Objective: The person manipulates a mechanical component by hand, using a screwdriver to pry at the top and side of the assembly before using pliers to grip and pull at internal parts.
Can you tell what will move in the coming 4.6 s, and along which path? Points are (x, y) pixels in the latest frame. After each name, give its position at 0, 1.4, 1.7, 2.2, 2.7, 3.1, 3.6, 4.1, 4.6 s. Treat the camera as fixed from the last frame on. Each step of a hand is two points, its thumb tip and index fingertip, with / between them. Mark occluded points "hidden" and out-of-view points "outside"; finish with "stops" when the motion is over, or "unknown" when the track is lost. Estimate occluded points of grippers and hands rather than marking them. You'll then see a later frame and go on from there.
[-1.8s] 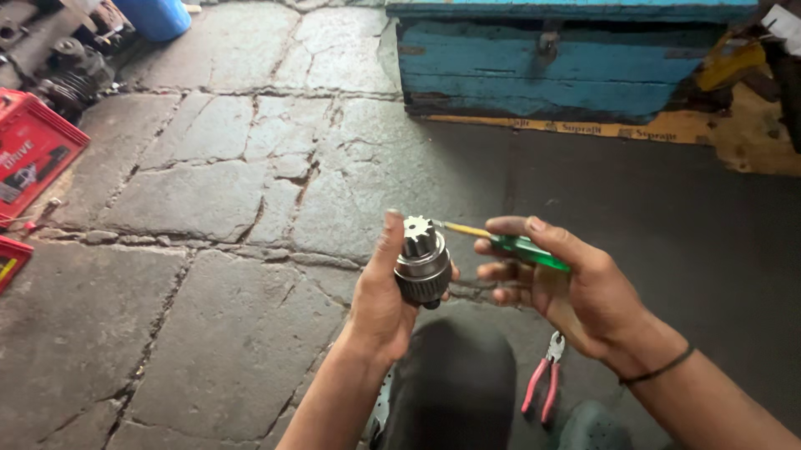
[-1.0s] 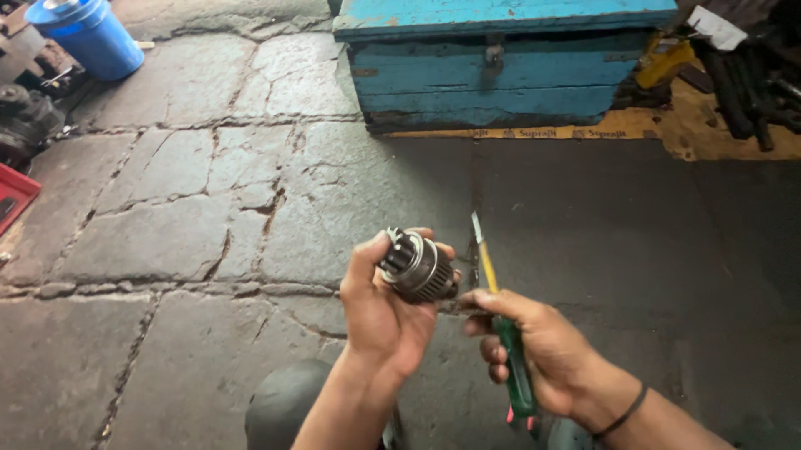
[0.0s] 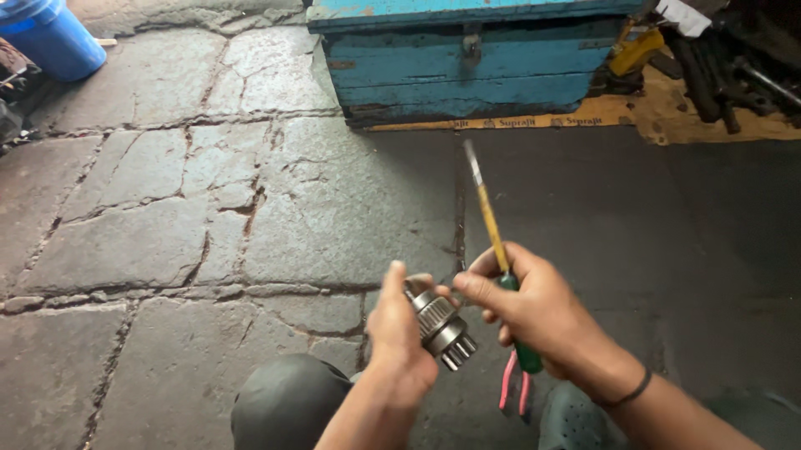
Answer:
metal starter drive gear assembly: (439, 326) (352, 338) (362, 348) (362, 338) (368, 331) (376, 333) (376, 325) stops
green-handled screwdriver with yellow shaft: (501, 256) (429, 300) (429, 299) (425, 296) (403, 290) (377, 288) (379, 257) (388, 259) (396, 262)
left hand: (397, 266)/(426, 279) (343, 256)/(382, 269) (371, 271)/(398, 294) (336, 286)/(372, 274) (344, 255)/(370, 255) (338, 264)/(346, 260) (341, 262)/(382, 269) (339, 264)/(389, 274) (350, 263)/(383, 270)
right hand: (459, 281)/(472, 281) (417, 309)/(418, 313) (414, 306)/(419, 313) (419, 301)/(417, 310) (403, 260)/(371, 285) (369, 262)/(349, 304) (371, 260)/(355, 278) (375, 263)/(367, 281) (378, 265)/(375, 280)

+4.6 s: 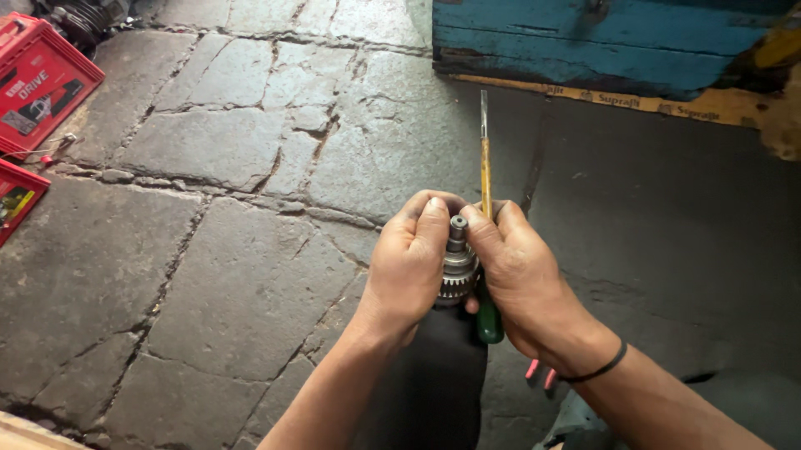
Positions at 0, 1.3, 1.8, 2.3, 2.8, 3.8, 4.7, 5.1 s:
metal starter drive gear assembly: (458, 269) (457, 259) (456, 260) (452, 260) (416, 248) (402, 232) stops
green-handled screwdriver with yellow shaft: (487, 210) (480, 201) (480, 199) (483, 202) (561, 244) (482, 288) stops
left hand: (441, 200)/(472, 216) (440, 203)/(447, 202) (442, 193)/(465, 208) (440, 197)/(437, 202) (399, 189)/(394, 195) (386, 172)/(384, 177) stops
right hand: (469, 209)/(458, 225) (468, 203)/(456, 220) (470, 199)/(458, 216) (466, 198)/(458, 214) (569, 292)/(558, 238) (498, 309)/(480, 263) (492, 301)/(481, 263) (492, 305)/(477, 263)

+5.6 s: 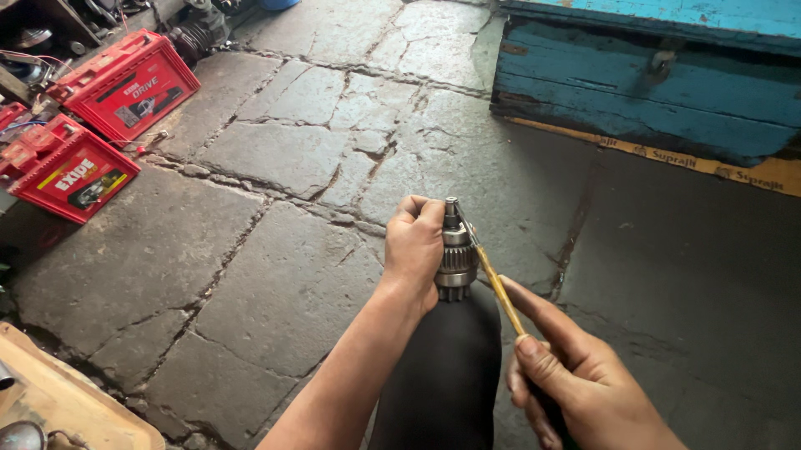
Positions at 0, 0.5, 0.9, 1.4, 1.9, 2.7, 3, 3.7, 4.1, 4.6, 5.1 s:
metal starter drive gear assembly: (457, 255) (457, 256) (457, 255) (458, 259) (459, 264) (462, 270) (467, 272) (473, 273) stops
green-handled screwdriver with yellow shaft: (516, 324) (521, 320) (523, 318) (525, 316) (525, 323) (525, 317) (532, 311) stops
left hand: (442, 199)/(439, 208) (438, 201)/(437, 213) (439, 199)/(436, 211) (439, 203)/(438, 215) (447, 201)/(446, 213) (449, 207)/(450, 220) (456, 212)/(455, 224) (463, 214)/(459, 228) (462, 213)/(459, 227) (461, 213)/(462, 227) (455, 212)/(459, 225)
right hand: (523, 340)/(509, 296) (529, 335)/(508, 288) (544, 320)/(507, 282) (551, 319)/(503, 280) (538, 332)/(505, 290) (539, 330)/(505, 290) (545, 323)/(512, 291) (546, 317)/(505, 299) stops

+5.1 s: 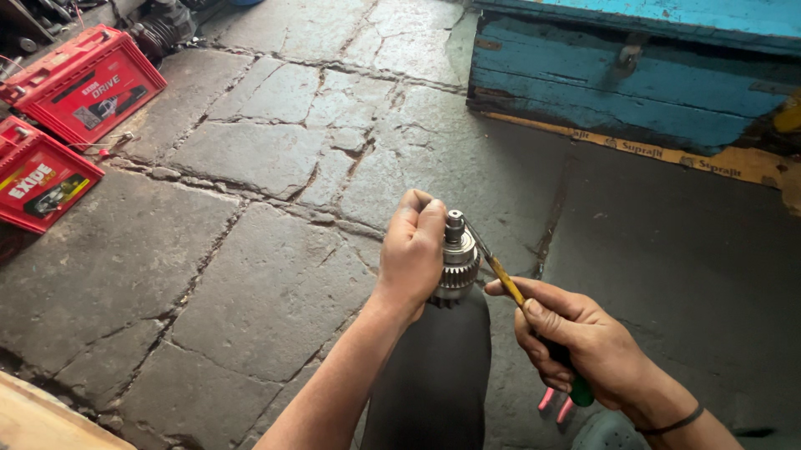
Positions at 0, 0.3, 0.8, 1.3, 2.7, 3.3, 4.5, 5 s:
metal starter drive gear assembly: (458, 265) (457, 265) (455, 260) (455, 268) (475, 280) (476, 276) (463, 283) (479, 284)
green-handled screwdriver with yellow shaft: (519, 299) (523, 298) (523, 296) (521, 298) (507, 262) (501, 252) (504, 270) (515, 268)
left hand: (437, 204)/(442, 217) (425, 195)/(439, 218) (467, 233)/(474, 240) (435, 205)/(474, 249) (464, 229)/(499, 251) (459, 223)/(493, 250) (506, 234)/(525, 252) (519, 260)/(510, 242)
right hand: (530, 302)/(490, 286) (532, 304)/(495, 287) (534, 301)/(497, 284) (531, 301)/(494, 289) (509, 235)/(480, 247) (500, 229)/(464, 245) (508, 249)/(484, 253) (515, 248)/(488, 250)

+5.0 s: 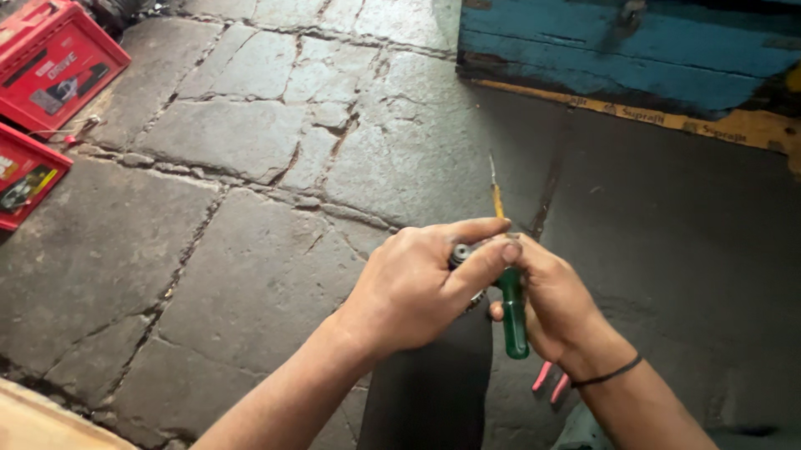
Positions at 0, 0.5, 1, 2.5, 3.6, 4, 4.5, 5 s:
metal starter drive gear assembly: (467, 275) (456, 267) (459, 254) (459, 249) (456, 259) (450, 259) (445, 261) (444, 257)
green-handled screwdriver with yellow shaft: (506, 254) (528, 236) (574, 297) (596, 284) (609, 284) (597, 272) (578, 274) (612, 245)
left hand: (508, 253)/(498, 230) (491, 228)/(478, 219) (478, 223)/(466, 238) (472, 216)/(481, 230) (478, 234)/(497, 244) (470, 237)/(492, 249) (469, 238)/(487, 247) (470, 225)/(471, 236)
right hand: (505, 232)/(477, 235) (524, 252)/(503, 223) (592, 359)/(581, 287) (627, 325)/(597, 270) (647, 311)/(620, 272) (629, 315)/(610, 272) (606, 293)/(583, 271) (611, 285)/(597, 255)

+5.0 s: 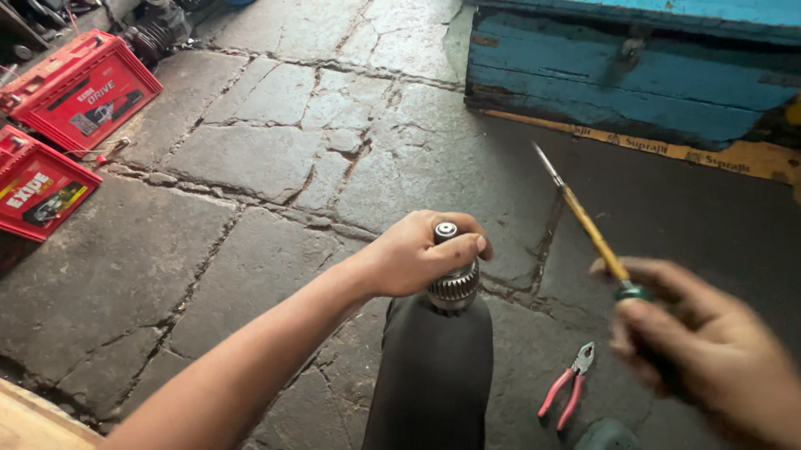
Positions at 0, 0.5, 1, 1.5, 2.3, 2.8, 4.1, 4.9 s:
metal starter drive gear assembly: (453, 274) (462, 274) (468, 268) (473, 263) (476, 257) (475, 257) (482, 268) (477, 263)
green-handled screwdriver with yellow shaft: (617, 269) (512, 274) (522, 276) (545, 258) (592, 281) (546, 286) (598, 288) (538, 294)
left hand: (479, 244)/(480, 255) (466, 240)/(491, 236) (491, 223)/(493, 213) (489, 225)/(484, 214) (488, 209)/(481, 226) (483, 204)/(476, 221) (491, 217)/(480, 236) (480, 209)/(472, 229)
right hand: (616, 307)/(603, 278) (468, 306)/(488, 297) (493, 299)/(500, 297) (514, 288)/(519, 282) (608, 322)/(589, 284) (559, 336)/(551, 288) (623, 330)/(592, 288) (549, 352)/(541, 297)

